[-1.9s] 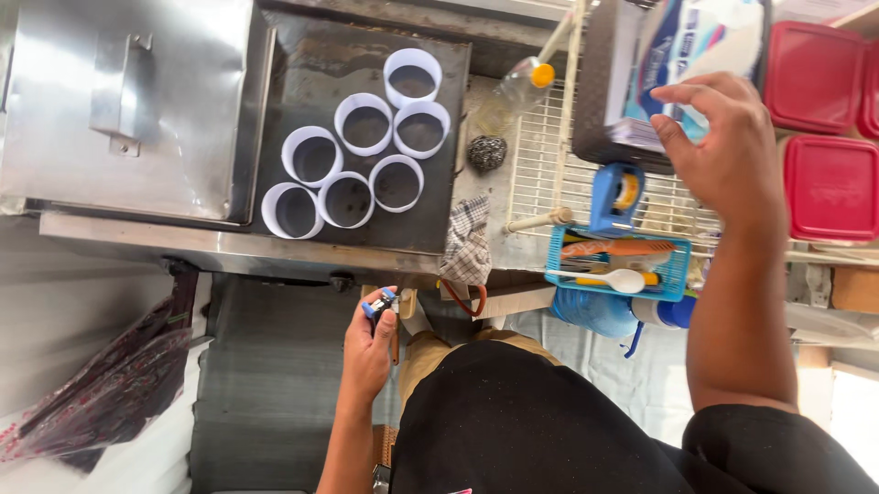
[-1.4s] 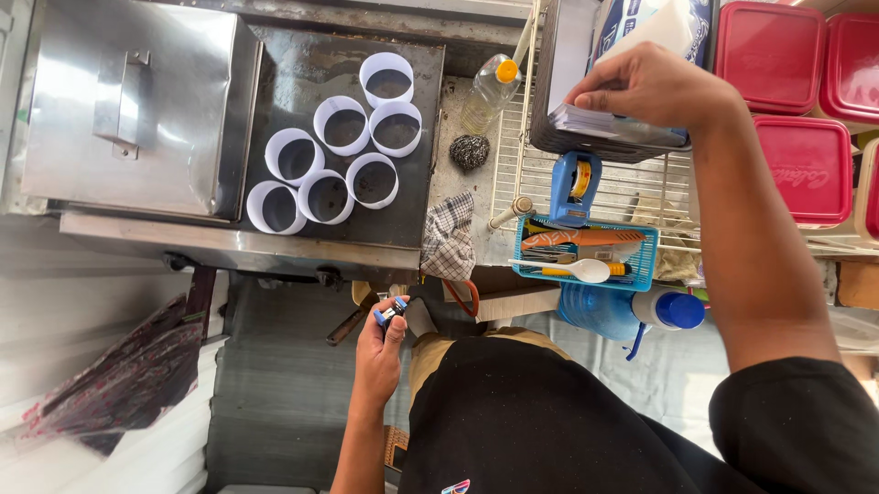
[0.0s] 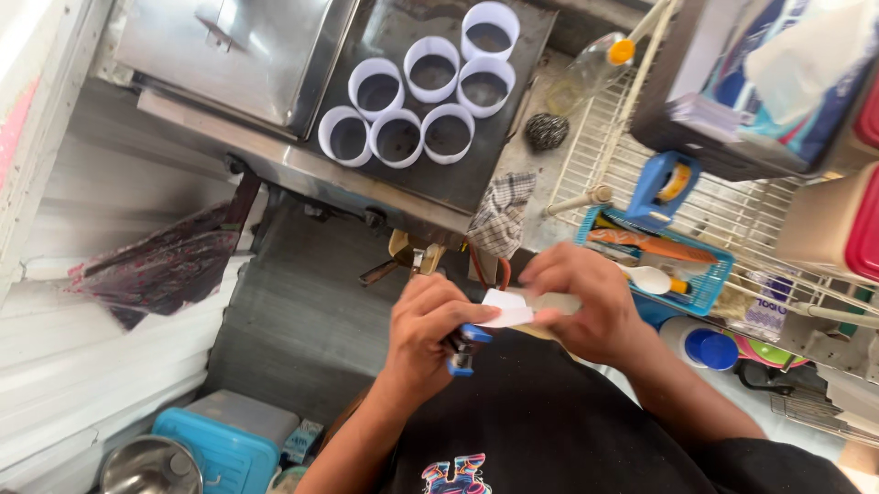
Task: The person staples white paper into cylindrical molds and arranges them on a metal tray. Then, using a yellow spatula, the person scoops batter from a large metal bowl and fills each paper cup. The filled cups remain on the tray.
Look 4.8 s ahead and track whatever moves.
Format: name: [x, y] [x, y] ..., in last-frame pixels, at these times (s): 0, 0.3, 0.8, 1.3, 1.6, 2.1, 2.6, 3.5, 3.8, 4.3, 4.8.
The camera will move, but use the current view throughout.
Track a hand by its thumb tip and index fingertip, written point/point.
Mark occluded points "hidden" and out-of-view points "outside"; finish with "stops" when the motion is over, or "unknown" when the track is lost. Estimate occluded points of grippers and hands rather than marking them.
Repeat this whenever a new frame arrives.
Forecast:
small blue stapler: [463, 350] [432, 373] [409, 388] [393, 304] [406, 302] [403, 287] [393, 286] [395, 287] [407, 282] [399, 293] [400, 288]
white paper strip mold: [505, 309] [434, 307] [448, 266] [483, 266] [473, 263] [463, 256] [456, 255] [457, 257] [466, 244] [464, 237] [446, 235]
left hand: [492, 325]/[495, 306] [450, 348]/[457, 328] [445, 365]/[443, 353] [446, 302]/[444, 286] [452, 291]/[439, 306] [447, 277]/[429, 294] [438, 277]/[424, 290] [437, 279]/[426, 284] [419, 305]/[408, 245] [420, 315]/[411, 272] [422, 300]/[408, 275]
right hand: [538, 321]/[545, 296] [492, 268]/[440, 298] [442, 215]/[428, 201] [472, 238]/[460, 242] [502, 225]/[506, 197] [482, 256]/[474, 263] [471, 257]/[466, 265] [460, 277]/[459, 269] [467, 263]/[463, 252] [459, 265]/[459, 254] [455, 266]/[458, 258]

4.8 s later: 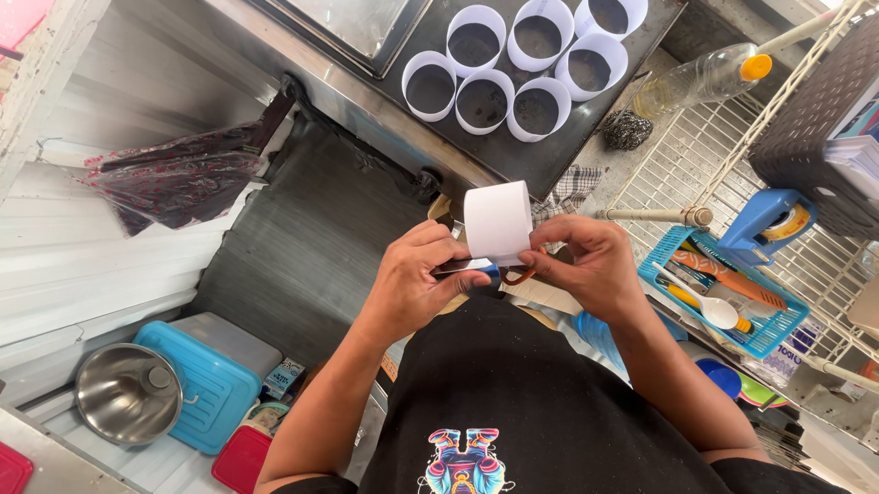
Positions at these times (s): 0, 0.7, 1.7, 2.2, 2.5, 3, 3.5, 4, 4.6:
small blue stapler: [467, 269] [443, 230] [442, 217] [826, 227] [850, 219] [826, 241] [624, 166] [495, 67] [537, 10]
white paper strip mold: [497, 221] [489, 199] [582, 28] [582, 28] [582, 28] [582, 28] [582, 28] [582, 28] [589, 24]
white paper ring mold: [610, 14] [610, 14] [610, 14] [610, 14] [610, 14] [610, 14] [610, 14] [610, 14] outside
white paper ring mold: [591, 66] [591, 66] [591, 66] [591, 66] [591, 66] [591, 66] [591, 66] [564, 72] [558, 67]
left hand: [490, 287]/[477, 257] [452, 230]/[457, 225] [472, 222]/[469, 208] [823, 227]/outside [853, 206]/outside [841, 218]/[852, 211] [616, 171]/[635, 154] [482, 59]/[484, 57] [521, 20]/outside
right hand: [523, 259]/[529, 251] [502, 220]/[506, 189] [523, 242]/[516, 235] [707, 347]/[720, 345] [773, 377]/[787, 378] [797, 370]/[809, 371] [676, 317]/[687, 308] [529, 118]/[545, 95] [563, 79]/[593, 20]

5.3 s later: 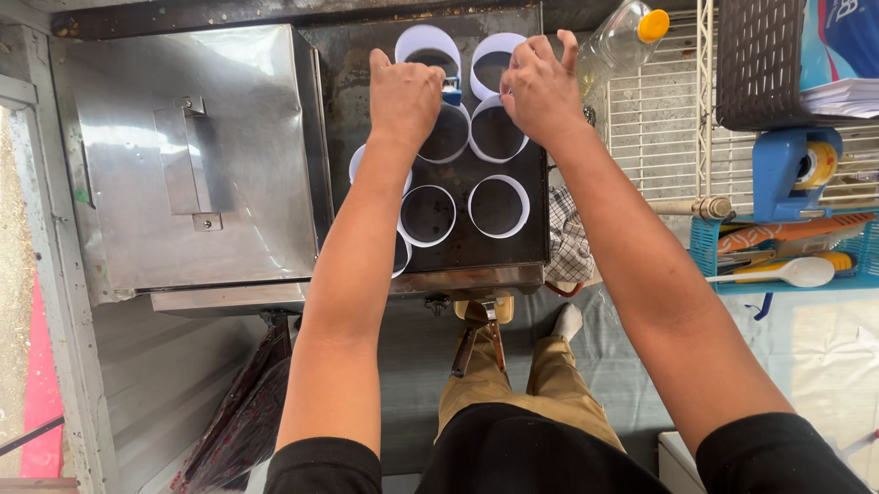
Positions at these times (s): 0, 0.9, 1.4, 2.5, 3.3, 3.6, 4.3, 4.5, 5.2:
small blue stapler: [449, 91] [455, 172] [389, 163] [382, 120] outside outside outside outside outside
white paper strip mold: [500, 66] [509, 42] stops
white paper ring mold: [427, 58] [444, 47] stops
white paper ring mold: [497, 129] [499, 135] [509, 111] stops
white paper ring mold: [376, 167] [376, 167] [382, 165] [391, 124] stops
white paper ring mold: [499, 206] [499, 199] [509, 173] stops
white paper ring mold: [427, 215] [443, 204] [450, 178] stops
white paper ring mold: [393, 254] [393, 254] [393, 254] [370, 87] [415, 54] stops
left hand: [426, 79]/[432, 95] [434, 155]/[435, 172] [411, 185]/[383, 157] [371, 126]/[361, 122] outside outside outside outside outside
right hand: [507, 98]/[510, 100] [502, 174]/[504, 171] [505, 168]/[506, 138] [556, 291]/[560, 271] [793, 339]/[816, 327] outside outside outside outside

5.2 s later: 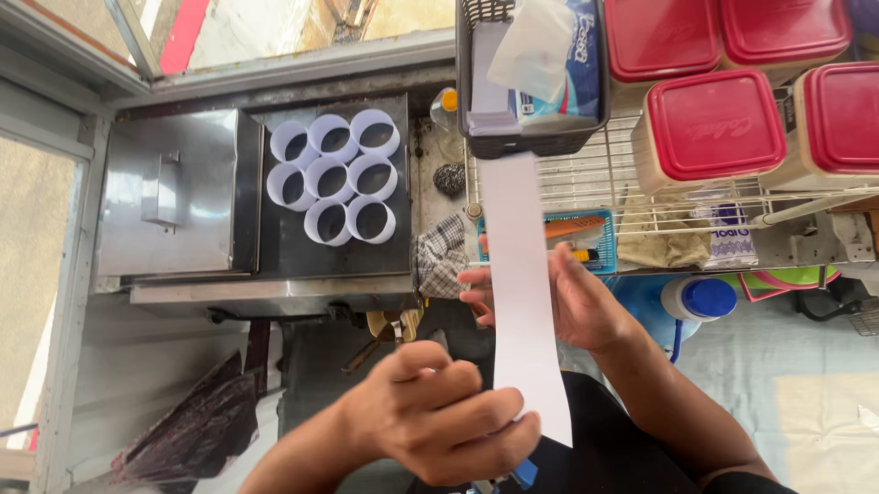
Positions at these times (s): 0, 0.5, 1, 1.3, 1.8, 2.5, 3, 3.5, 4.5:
small blue stapler: [505, 476] [397, 343] [466, 332] [449, 306] [457, 307] [458, 306] [472, 304] [466, 327] [476, 340]
white paper strip mold: [523, 295] [476, 318] [513, 307] [495, 297] [498, 299] [501, 298] [522, 286] [511, 293] [477, 296]
left hand: [513, 412]/[533, 419] [450, 350]/[445, 329] [508, 349]/[501, 344] [497, 309]/[491, 309] [500, 314]/[499, 312] [502, 313]/[502, 310] [482, 321]/[480, 264] [486, 355]/[483, 307] [495, 362]/[495, 316]
right hand: [567, 246]/[490, 246] [493, 308]/[482, 295] [520, 290]/[508, 285] [549, 275]/[530, 279] [536, 292]/[526, 293] [538, 294]/[529, 296] [540, 304]/[538, 288] [535, 318]/[536, 303] [525, 329]/[531, 320]

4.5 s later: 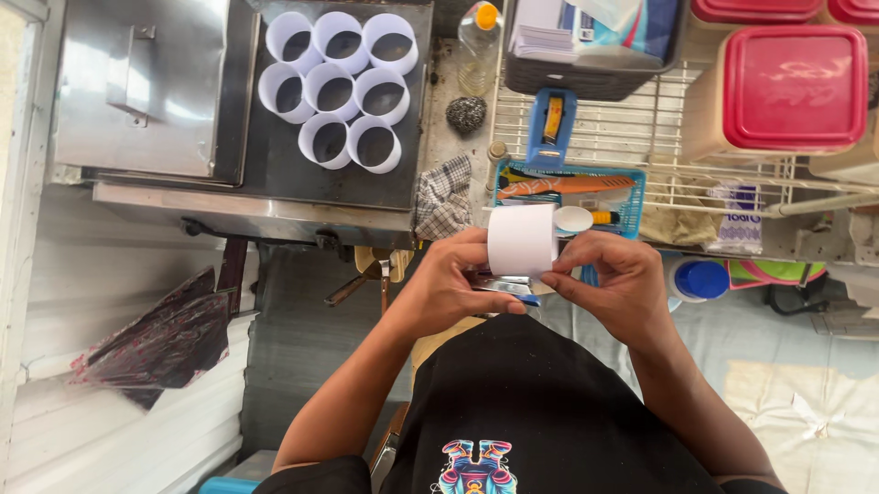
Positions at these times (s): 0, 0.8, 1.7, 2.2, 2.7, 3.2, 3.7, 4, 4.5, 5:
small blue stapler: [503, 288] [578, 70] hidden hidden hidden hidden hidden hidden hidden hidden
white paper strip mold: [522, 240] [681, 231] [236, 201] [261, 151] [274, 120] stops
white paper ring mold: [341, 41] [341, 41] [341, 41] [341, 41] [341, 41] [341, 41] [336, 22] [346, 18] [347, 22] [302, 67]
white paper ring mold: [374, 144] [374, 144] [374, 144] [374, 144] [374, 144] [374, 144] [370, 121] [380, 114] [372, 115] [324, 167]
left hand: [522, 313]/[525, 265] [582, 84]/[577, 56] [283, 354]/[280, 346] [233, 333]/[234, 326] [260, 280]/[258, 275] [303, 115]/[298, 107] [387, 48]/[385, 27] [382, 51]/[384, 42] [384, 62]/[383, 43] [346, 226]/[350, 214]
right hand: [552, 282]/[561, 273] [684, 270]/[707, 232] [258, 219]/[244, 219] [280, 172]/[268, 168] [374, 213]/[370, 190] [408, 313]/[412, 302] [381, 140]/[403, 160] [391, 132]/[401, 153] [393, 134]/[402, 153] [387, 285]/[394, 290]

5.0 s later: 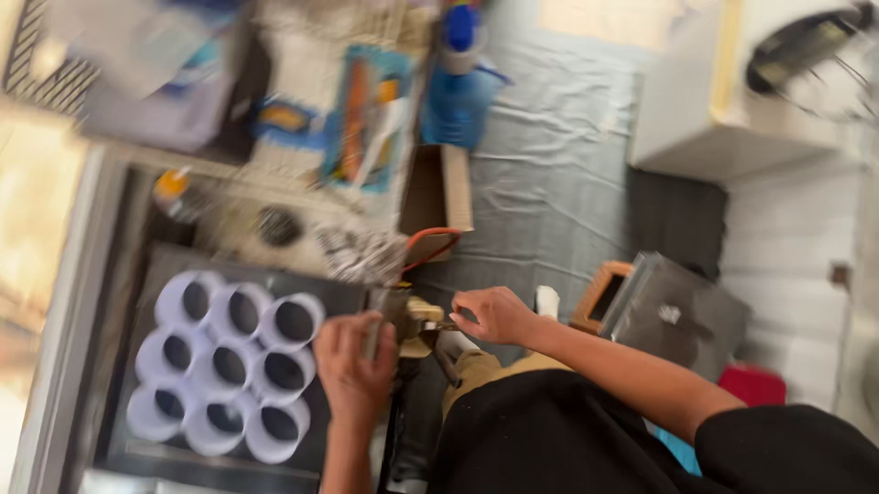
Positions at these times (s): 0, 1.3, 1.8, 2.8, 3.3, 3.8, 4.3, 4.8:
large metal batter bowl: hidden outside [854, 363] [446, 333] [450, 325] stops
yellow spatula: hidden [860, 233] [725, 316] [365, 341] [366, 362] [373, 394] [418, 352] [346, 368]
left hand: [388, 324]/[376, 315] [872, 210]/[877, 179] [731, 285]/[739, 267] [353, 316]/[349, 296] [361, 341]/[346, 322] [368, 396]/[361, 387] [381, 366]/[397, 352] [296, 398]/[315, 376]
right hand: [456, 311]/[464, 307] outside outside [540, 290]/[518, 288] [544, 298]/[532, 300] [534, 310]/[529, 310] [541, 304]/[534, 300] [539, 306]/[531, 301]

